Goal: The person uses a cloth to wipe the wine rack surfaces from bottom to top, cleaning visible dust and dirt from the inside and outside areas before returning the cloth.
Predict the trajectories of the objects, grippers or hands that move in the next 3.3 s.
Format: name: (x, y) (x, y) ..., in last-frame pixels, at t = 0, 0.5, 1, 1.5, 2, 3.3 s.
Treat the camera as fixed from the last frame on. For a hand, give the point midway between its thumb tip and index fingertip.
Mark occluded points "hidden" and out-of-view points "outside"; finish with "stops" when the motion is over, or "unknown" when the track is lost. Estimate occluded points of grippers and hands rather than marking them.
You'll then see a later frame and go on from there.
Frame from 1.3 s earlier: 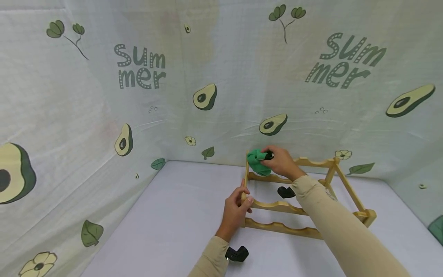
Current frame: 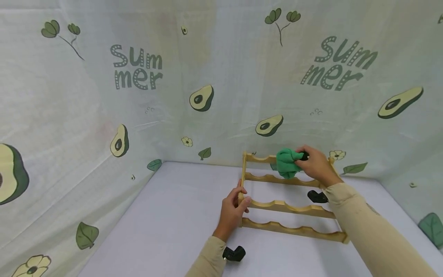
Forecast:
green cloth: (288, 163) (297, 163) (307, 162) (314, 163) (328, 163) (373, 174)
left hand: (250, 198) (251, 198) (251, 198) (252, 198) (249, 193) (269, 192)
right hand: (299, 158) (309, 157) (321, 157) (328, 157) (346, 161) (398, 180)

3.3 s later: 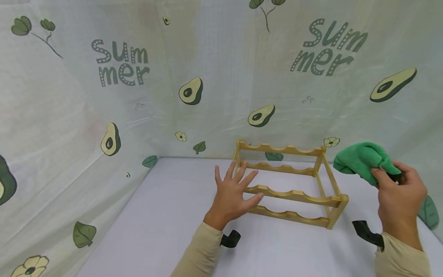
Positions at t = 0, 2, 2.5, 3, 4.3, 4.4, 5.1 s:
green cloth: (364, 161) (394, 164) (395, 167) (390, 169) (392, 174) stops
wooden wine rack: (285, 183) (284, 182) (283, 187) (276, 188) (292, 192) (294, 192) (299, 194)
left hand: (261, 184) (345, 209) (344, 218) (331, 231) (312, 243) (310, 244) (292, 234)
right hand: (389, 166) (421, 167) (418, 171) (411, 172) (414, 177) stops

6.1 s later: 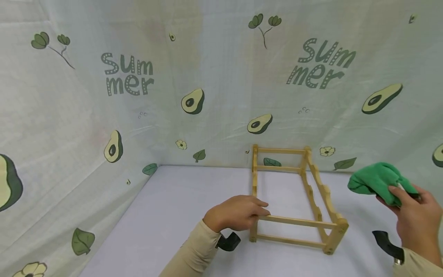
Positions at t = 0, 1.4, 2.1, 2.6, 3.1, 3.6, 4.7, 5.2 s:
green cloth: (379, 181) (377, 184) (370, 183) (371, 185) (368, 185) (368, 189) (360, 188) (343, 188)
wooden wine rack: (291, 198) (282, 202) (279, 201) (279, 203) (285, 204) (281, 200) (275, 187) (273, 184)
left hand: (266, 218) (238, 203) (306, 247) (306, 251) (302, 251) (287, 235) (246, 202) (235, 198)
right hand: (402, 184) (400, 187) (390, 186) (391, 188) (389, 188) (389, 192) (381, 189) (363, 189)

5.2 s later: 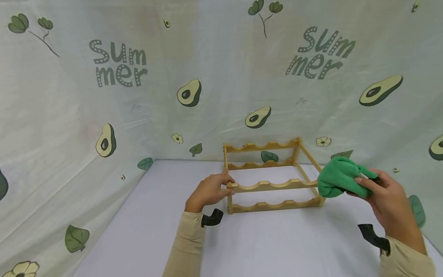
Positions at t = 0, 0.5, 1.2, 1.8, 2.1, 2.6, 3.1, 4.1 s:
green cloth: (343, 177) (331, 178) (310, 181) (285, 194) (275, 201) (249, 208) stops
wooden wine rack: (273, 176) (279, 175) (287, 173) stops
left hand: (236, 191) (242, 186) (251, 182) stops
right hand: (363, 177) (350, 176) (325, 180) (297, 190) (285, 197) (255, 208) (255, 206) (258, 205)

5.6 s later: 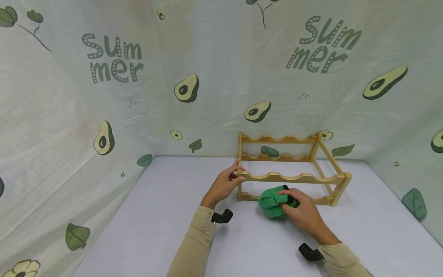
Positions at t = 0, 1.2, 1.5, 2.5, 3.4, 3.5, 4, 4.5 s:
green cloth: (274, 202) (312, 200) (318, 200) (312, 201) (280, 200) (279, 200) (269, 200) (256, 200)
right hand: (282, 201) (325, 201) (332, 200) (320, 203) (286, 201) (285, 201) (274, 202) (260, 202)

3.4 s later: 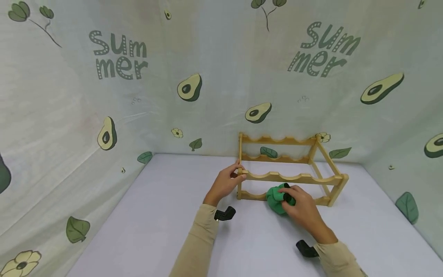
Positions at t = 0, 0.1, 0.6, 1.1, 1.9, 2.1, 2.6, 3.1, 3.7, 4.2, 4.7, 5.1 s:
green cloth: (278, 199) (277, 199) (268, 199) (255, 198) (249, 197) (252, 197) (259, 198) (267, 198) (284, 199) (290, 200) (297, 199) (304, 200)
right hand: (284, 200) (283, 200) (272, 200) (259, 201) (254, 200) (256, 201) (265, 200) (275, 200) (293, 201) (300, 202) (307, 203) (315, 203)

